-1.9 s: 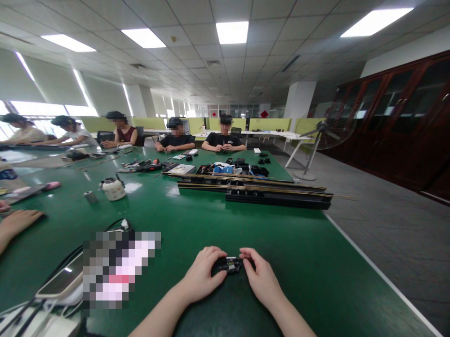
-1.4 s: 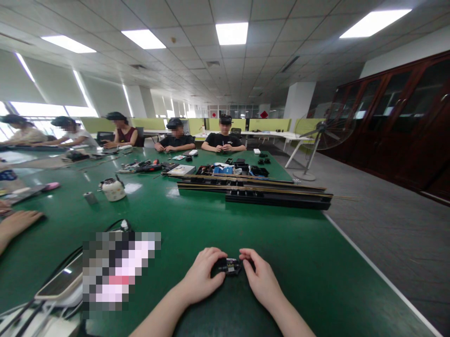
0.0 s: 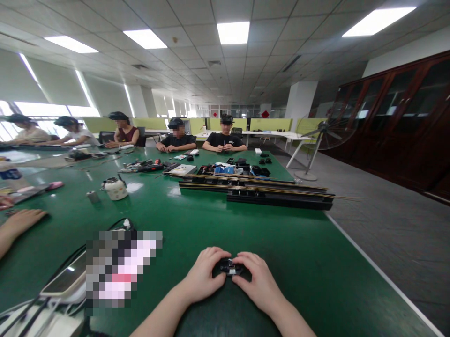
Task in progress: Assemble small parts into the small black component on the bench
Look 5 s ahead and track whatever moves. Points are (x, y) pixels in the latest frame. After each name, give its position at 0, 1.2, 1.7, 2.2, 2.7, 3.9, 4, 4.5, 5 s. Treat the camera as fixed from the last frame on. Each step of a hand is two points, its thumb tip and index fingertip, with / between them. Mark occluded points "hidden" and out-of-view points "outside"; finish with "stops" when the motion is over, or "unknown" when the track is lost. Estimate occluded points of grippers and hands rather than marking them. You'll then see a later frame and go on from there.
tiny green circuit board: (231, 262) (237, 256) (245, 250) (249, 246) (251, 244) (256, 243) stops
right hand: (236, 279)/(231, 264) (239, 261)/(237, 256) (245, 253)/(245, 246) (250, 248)/(249, 242) (252, 246)/(252, 240) (259, 243)/(258, 240) stops

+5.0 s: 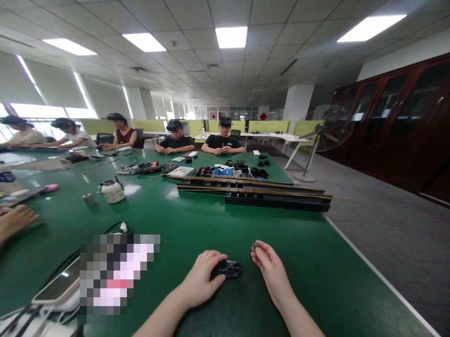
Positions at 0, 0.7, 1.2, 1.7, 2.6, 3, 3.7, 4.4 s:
tiny green circuit board: (254, 246) (252, 247) (242, 252) (229, 264) stops
right hand: (256, 246)/(256, 243) (254, 248)/(254, 243) (241, 258)/(242, 249) (232, 277)/(227, 271) (237, 279)/(231, 258) stops

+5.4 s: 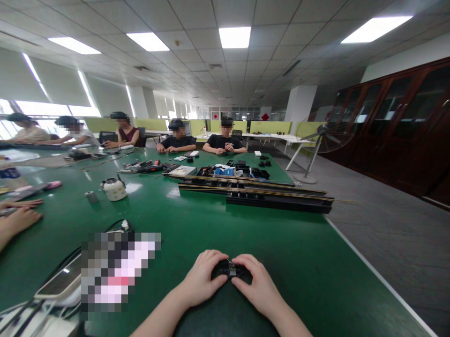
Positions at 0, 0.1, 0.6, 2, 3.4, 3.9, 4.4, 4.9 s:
tiny green circuit board: (231, 264) (231, 264) (232, 265) (236, 264) (255, 248) (254, 248) (253, 247) (247, 250)
right hand: (236, 280)/(231, 264) (236, 281)/(231, 268) (235, 281)/(231, 273) (238, 270)/(235, 266) (259, 248)/(256, 243) (258, 248)/(256, 242) (255, 249)/(256, 242) (248, 253)/(247, 247)

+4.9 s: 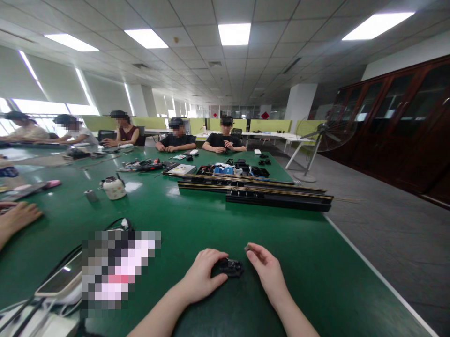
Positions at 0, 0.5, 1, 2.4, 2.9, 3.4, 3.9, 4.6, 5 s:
tiny green circuit board: (247, 248) (238, 256) (231, 262) stops
left hand: (223, 278)/(229, 259) (223, 277)/(228, 259) (224, 277)/(228, 260) (221, 268)/(228, 253) (221, 264)/(227, 254) (223, 268)/(227, 253) (224, 275)/(228, 253) (224, 272)/(230, 257) (225, 278)/(229, 259)
right hand: (248, 251)/(247, 245) (239, 261)/(239, 255) (233, 276)/(229, 269) (237, 275)/(233, 259) (237, 272)/(233, 259) (237, 273)/(233, 259) (236, 277)/(233, 259) (233, 276)/(228, 264) (234, 280)/(231, 273)

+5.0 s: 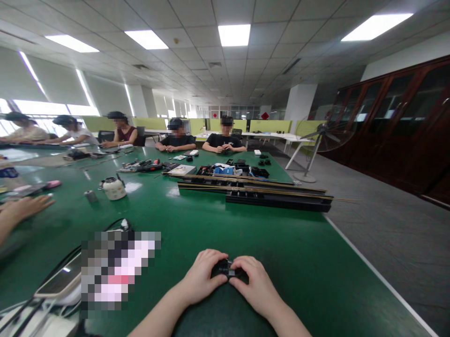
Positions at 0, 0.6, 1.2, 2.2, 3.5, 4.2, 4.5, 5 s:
tiny green circuit board: (231, 264) (235, 263) (243, 255) (250, 248) (246, 249) (231, 263) stops
right hand: (234, 280)/(231, 273) (237, 269)/(235, 264) (242, 258)/(242, 250) (251, 249)/(251, 246) (245, 253)/(246, 246) (232, 275)/(229, 268) (233, 278)/(228, 271) (236, 280)/(231, 262)

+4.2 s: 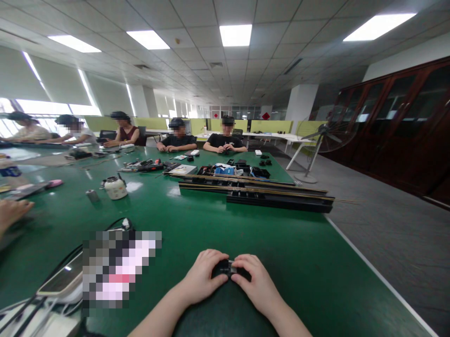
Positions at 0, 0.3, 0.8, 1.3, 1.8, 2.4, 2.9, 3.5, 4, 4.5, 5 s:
tiny green circuit board: (232, 263) (232, 263) (231, 263) (231, 259) (231, 257) (230, 263) (231, 262) (230, 264) (232, 262) (241, 255) (250, 249)
left hand: (225, 277)/(229, 260) (225, 278)/(230, 260) (225, 275)/(230, 257) (220, 268)/(227, 252) (221, 272)/(227, 255) (215, 276)/(228, 259) (222, 273)/(228, 262) stops
right hand: (234, 275)/(230, 269) (234, 279)/(229, 271) (238, 281)/(232, 263) (240, 277)/(233, 256) (247, 268)/(239, 252) (247, 266)/(239, 252) (247, 264)/(239, 253) (235, 275)/(231, 265) (236, 277)/(232, 271) (241, 258)/(241, 254) (252, 248)/(250, 244)

